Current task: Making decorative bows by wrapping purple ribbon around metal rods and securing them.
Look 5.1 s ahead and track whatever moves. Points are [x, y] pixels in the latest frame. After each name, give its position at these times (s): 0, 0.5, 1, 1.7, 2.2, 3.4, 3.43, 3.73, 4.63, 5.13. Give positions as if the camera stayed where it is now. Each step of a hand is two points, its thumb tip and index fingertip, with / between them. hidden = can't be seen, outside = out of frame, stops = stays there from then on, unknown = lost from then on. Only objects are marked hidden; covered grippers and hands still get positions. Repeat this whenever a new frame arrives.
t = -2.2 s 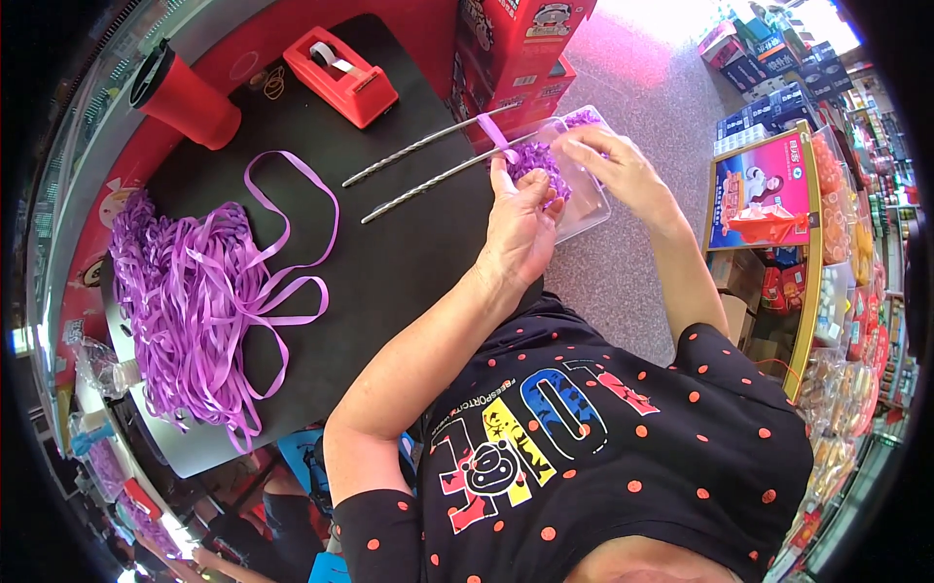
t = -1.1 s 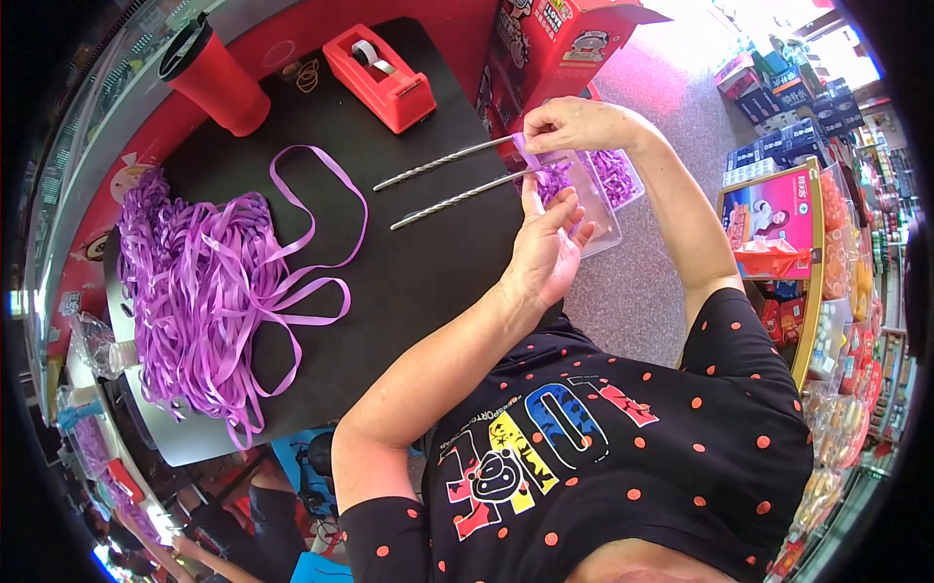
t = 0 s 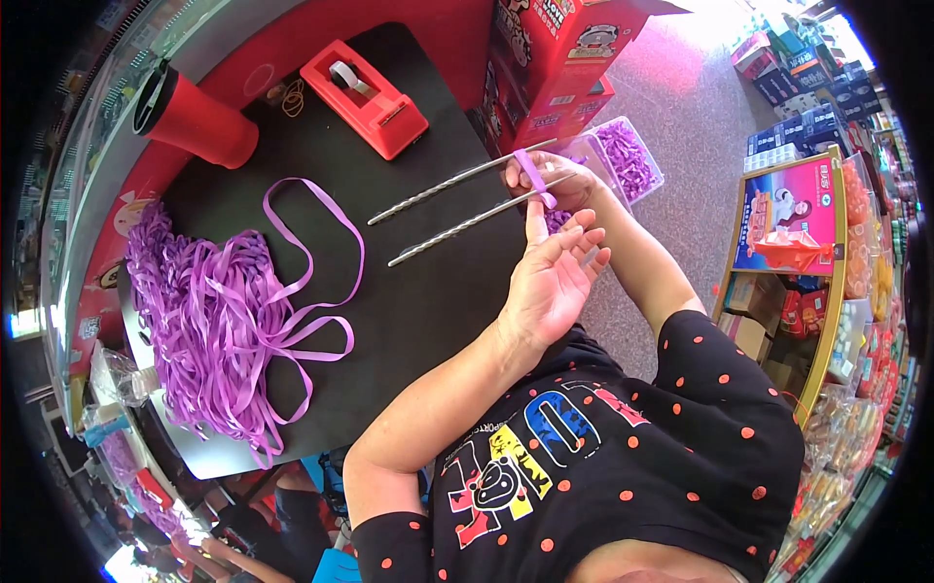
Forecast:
purple ribbon: [534, 178] [532, 175] [536, 174] [534, 175] [535, 174] [537, 168] [535, 169] [541, 158] hidden hidden
purple ribbon: [339, 211] [339, 211] [339, 211] [339, 211] [339, 211] [339, 211] [339, 211] [339, 211] [339, 211] [325, 239]
left hand: [578, 231]/[541, 193] [578, 234]/[541, 187] [579, 238]/[540, 187] [576, 239]/[542, 187] [574, 237]/[543, 189] [581, 232]/[543, 181] [581, 232]/[543, 182] [564, 295]/[554, 218] [268, 313]/[260, 304] [330, 307]/[314, 300]
right hand: [531, 179]/[504, 180] [540, 163]/[543, 170] [562, 156]/[549, 169] [523, 172]/[512, 177] [528, 177]/[532, 178] [554, 129]/[537, 114] [545, 134]/[527, 117] [524, 144]/[519, 142] [586, 130]/[585, 120] [499, 250]/[480, 246]

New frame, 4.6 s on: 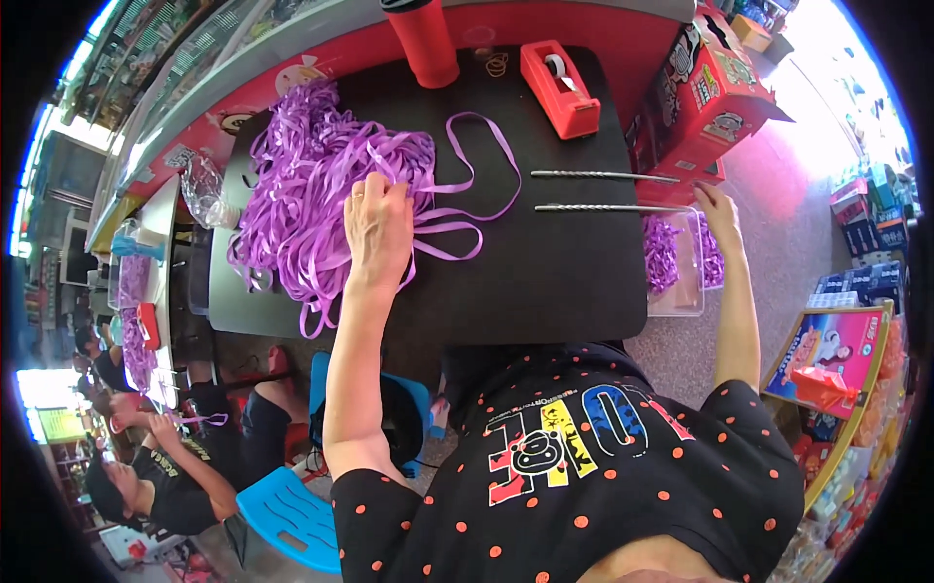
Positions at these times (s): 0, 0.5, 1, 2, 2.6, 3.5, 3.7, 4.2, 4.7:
purple ribbon: [504, 146] [494, 168] [567, 192] [685, 161] [636, 203] [635, 199] [631, 200] [614, 227] [620, 221]
left hand: [408, 200]/[405, 189] [495, 201]/[483, 192] [608, 247]/[612, 224] [697, 152]/[693, 148] [651, 168]/[648, 160] [649, 178]/[646, 175] [644, 177]/[642, 174] [639, 177]/[636, 172] [639, 177]/[633, 171]
right hand: [695, 196]/[697, 190] [631, 221]/[617, 215] [620, 234]/[614, 227] [701, 193]/[693, 193] [651, 198]/[640, 198] [640, 194]/[636, 184] [633, 213]/[631, 204] [611, 255]/[611, 249] [614, 241]/[611, 237]

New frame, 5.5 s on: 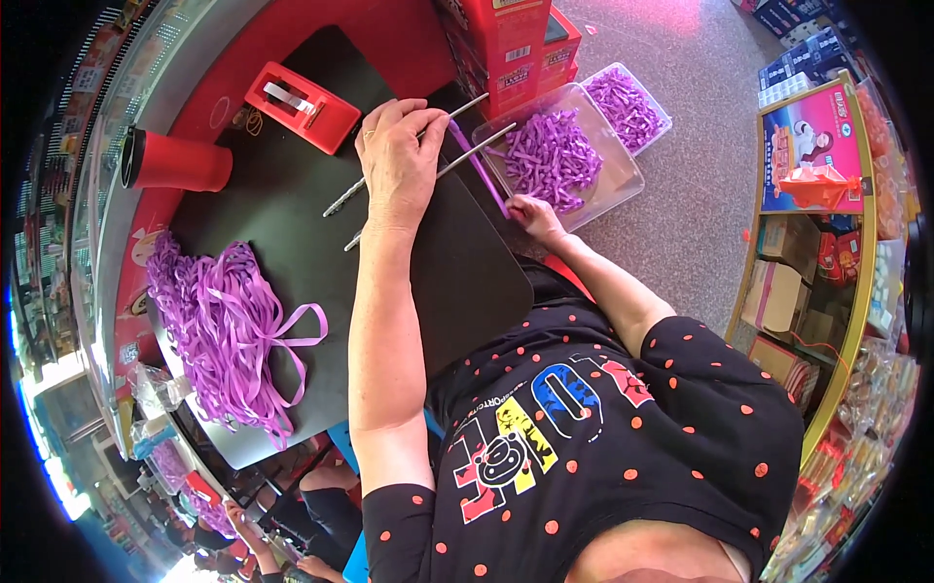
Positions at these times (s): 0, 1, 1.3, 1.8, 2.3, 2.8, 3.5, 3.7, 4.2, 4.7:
purple ribbon: [480, 171] [509, 195] [519, 208] [556, 224] [417, 51] [442, 101] [499, 174] [505, 178] [466, 140] [451, 105]
left hand: [445, 120]/[439, 116] [446, 111]/[443, 108] [444, 108]/[442, 106] [445, 109]/[442, 108] [446, 116]/[445, 114] [445, 131]/[446, 119] [443, 127]/[450, 110] [443, 126]/[451, 109] [442, 128]/[448, 110] [421, 115]/[411, 96]
right hand: [513, 211]/[509, 205] [566, 291]/[551, 279] [588, 312]/[576, 297] [681, 359]/[665, 343] outside [412, 25]/[401, 25] [577, 228]/[555, 203] [601, 238]/[571, 209] [605, 91]/[535, 50] [445, 24]/[422, 14]

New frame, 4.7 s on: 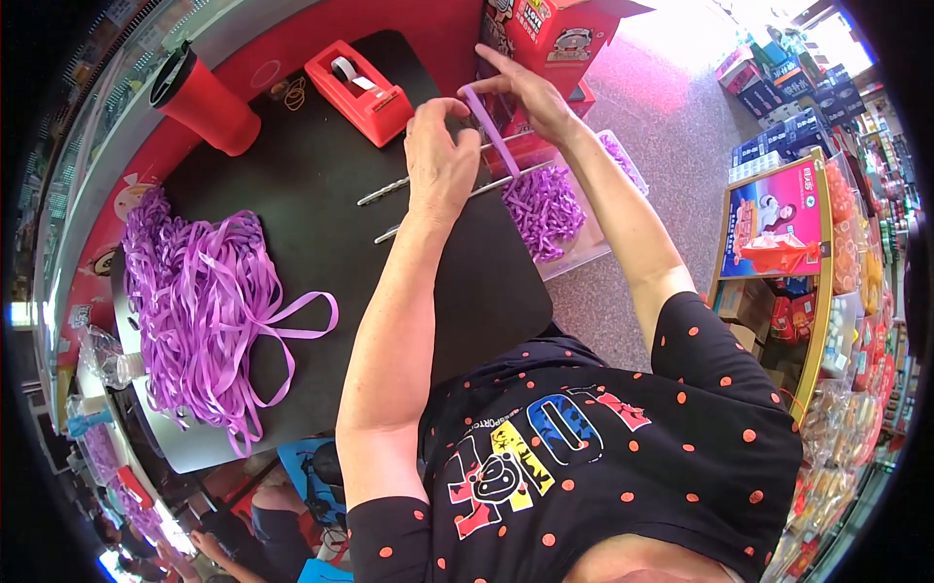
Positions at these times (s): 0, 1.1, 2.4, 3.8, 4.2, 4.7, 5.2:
purple ribbon: [493, 134] [511, 167] hidden [512, 160] stops
piece of clear tape: hidden hidden [371, 80] [416, 110] [537, 173] [553, 200] [564, 198]
left hand: [469, 135]/[464, 116] [547, 195]/[554, 205] unknown
right hand: [507, 62]/[483, 47] [543, 149]/[527, 143] [375, 73]/[390, 80] [418, 98]/[437, 106] [543, 164]/[540, 165] [566, 198]/[563, 193] [574, 199]/[563, 191]

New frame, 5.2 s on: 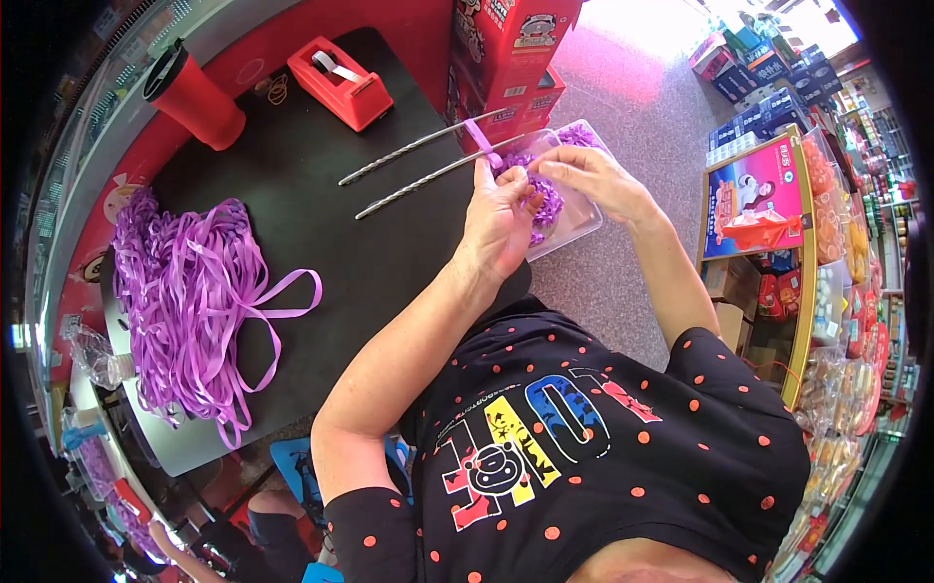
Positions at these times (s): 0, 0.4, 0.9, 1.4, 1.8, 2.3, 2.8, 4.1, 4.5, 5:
piece of clear tape: [534, 171] [509, 136] [478, 137] [480, 141] hidden hidden hidden hidden hidden hidden
left hand: [525, 172]/[501, 144] [524, 168]/[496, 144] [525, 168]/[501, 143] [524, 173]/[498, 143] [524, 178]/[495, 151] [523, 181]/[492, 156] [525, 182]/[493, 150] [526, 196]/[492, 149] stops
right hand: [543, 170]/[533, 166] [520, 137]/[521, 139] [481, 135]/[491, 139] [486, 142]/[498, 135] [488, 141]/[470, 143] [473, 141]/[458, 150] [487, 138]/[475, 145] [478, 145]/[469, 154] [469, 148]/[462, 162] [491, 134]/[467, 130]

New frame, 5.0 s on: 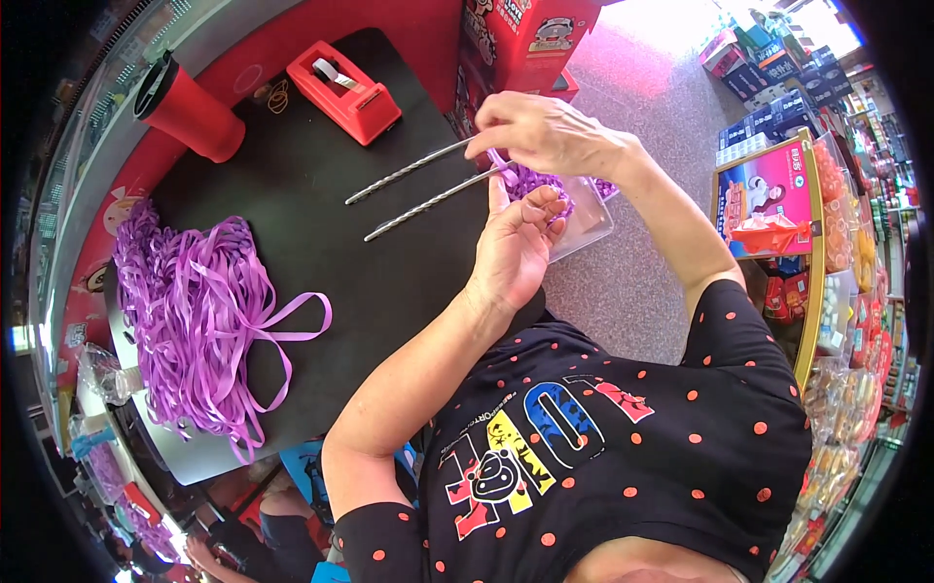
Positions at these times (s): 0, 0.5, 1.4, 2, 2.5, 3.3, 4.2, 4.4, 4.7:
purple ribbon: [499, 163] [499, 156] [506, 141] hidden hidden hidden hidden hidden hidden
purple ribbon: hidden hidden hidden hidden hidden [290, 298] [128, 228] [216, 264] [294, 239]
left hand: [542, 213]/[507, 163] [544, 210]/[515, 158] [475, 301]/[475, 225] [211, 263]/[209, 276] [240, 225]/[238, 225] [228, 279]/[214, 284] [98, 260]/[106, 237] [197, 253]/[206, 241] [210, 225]/[213, 210]
right hand: [509, 147]/[484, 143] [534, 152]/[504, 157] [494, 134]/[494, 135] [565, 155]/[561, 158] [608, 231]/[601, 226] [547, 190]/[535, 179] [528, 209]/[512, 197] [363, 183]/[341, 186] [275, 171]/[260, 190]

